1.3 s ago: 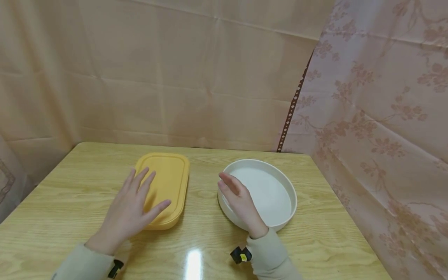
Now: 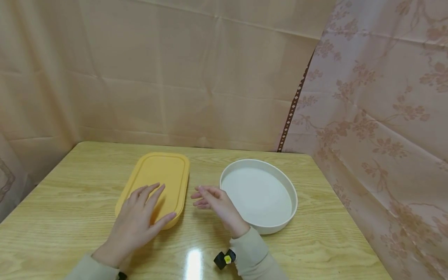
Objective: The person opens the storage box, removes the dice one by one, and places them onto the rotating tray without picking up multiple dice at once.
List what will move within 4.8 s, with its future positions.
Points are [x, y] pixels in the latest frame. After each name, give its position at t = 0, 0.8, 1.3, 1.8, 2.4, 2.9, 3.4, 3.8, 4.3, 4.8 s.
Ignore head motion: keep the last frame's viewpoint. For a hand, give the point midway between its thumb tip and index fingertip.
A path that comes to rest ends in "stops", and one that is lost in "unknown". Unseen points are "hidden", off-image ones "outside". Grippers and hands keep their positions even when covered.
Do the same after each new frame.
yellow box lid: [156, 187] [156, 187] [156, 187] [156, 187] [156, 186] [155, 185] [155, 183] [152, 178] [147, 166] [130, 164]
left hand: [171, 200] [175, 207] [177, 214] [176, 218] [176, 216] [176, 212] [172, 207] [166, 200] [142, 184] [116, 178]
right hand: [197, 189] [191, 196] [187, 203] [183, 209] stops

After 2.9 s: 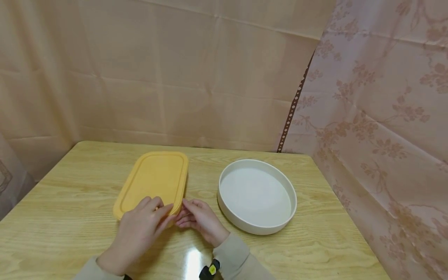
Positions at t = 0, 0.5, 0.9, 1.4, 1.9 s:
yellow box lid: [154, 184] [154, 182] [151, 177] [146, 166] [129, 163]
left hand: [174, 212] [171, 207] [165, 199] [141, 184] [114, 177]

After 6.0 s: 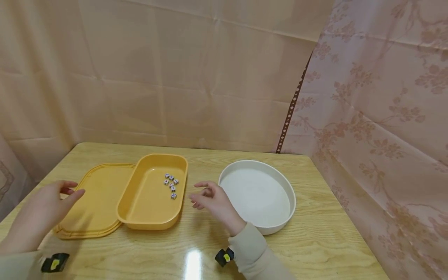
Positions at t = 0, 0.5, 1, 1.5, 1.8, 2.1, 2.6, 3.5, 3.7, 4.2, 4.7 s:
left hand: [80, 187] [104, 171] [137, 166] [160, 168] [168, 172] [174, 181] [177, 188] [179, 191] [177, 194] [177, 197] [176, 199]
right hand: [193, 190] [204, 183] [221, 173] [243, 165] [256, 164] [272, 166] [290, 174] [299, 187] [299, 188] [298, 190] [296, 192]

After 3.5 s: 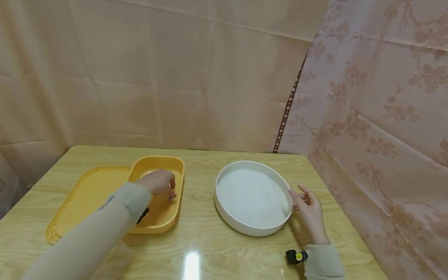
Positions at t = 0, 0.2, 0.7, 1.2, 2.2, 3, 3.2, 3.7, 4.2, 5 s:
small white die: [171, 199] [171, 199] [170, 198] [171, 198] [171, 198] [171, 177] [176, 170] [187, 164] [195, 153] [212, 152]
left hand: [176, 194] [174, 196] [174, 199] [174, 201] [174, 201] [175, 180] [179, 173] [190, 166] [199, 157] [215, 154]
right hand: [296, 187] [296, 188] [295, 190] [294, 192] [286, 198] stops

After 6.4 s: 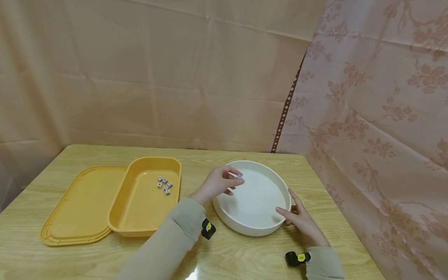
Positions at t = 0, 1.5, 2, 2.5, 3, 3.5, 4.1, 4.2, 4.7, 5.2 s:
small white die: [239, 177] [257, 207] [257, 209] [257, 210] [258, 213] stops
left hand: [244, 179] [260, 211] [260, 214] [259, 215] [260, 212] [262, 197] [254, 175] [251, 171] [229, 153] [202, 151]

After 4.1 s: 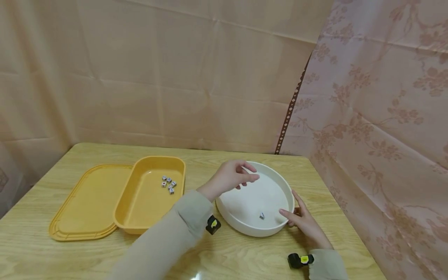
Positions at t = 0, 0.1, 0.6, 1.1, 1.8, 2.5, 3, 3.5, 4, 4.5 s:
left hand: [258, 175] [255, 172] [234, 153] [206, 151] [179, 158] [169, 167] [170, 173] [168, 177] stops

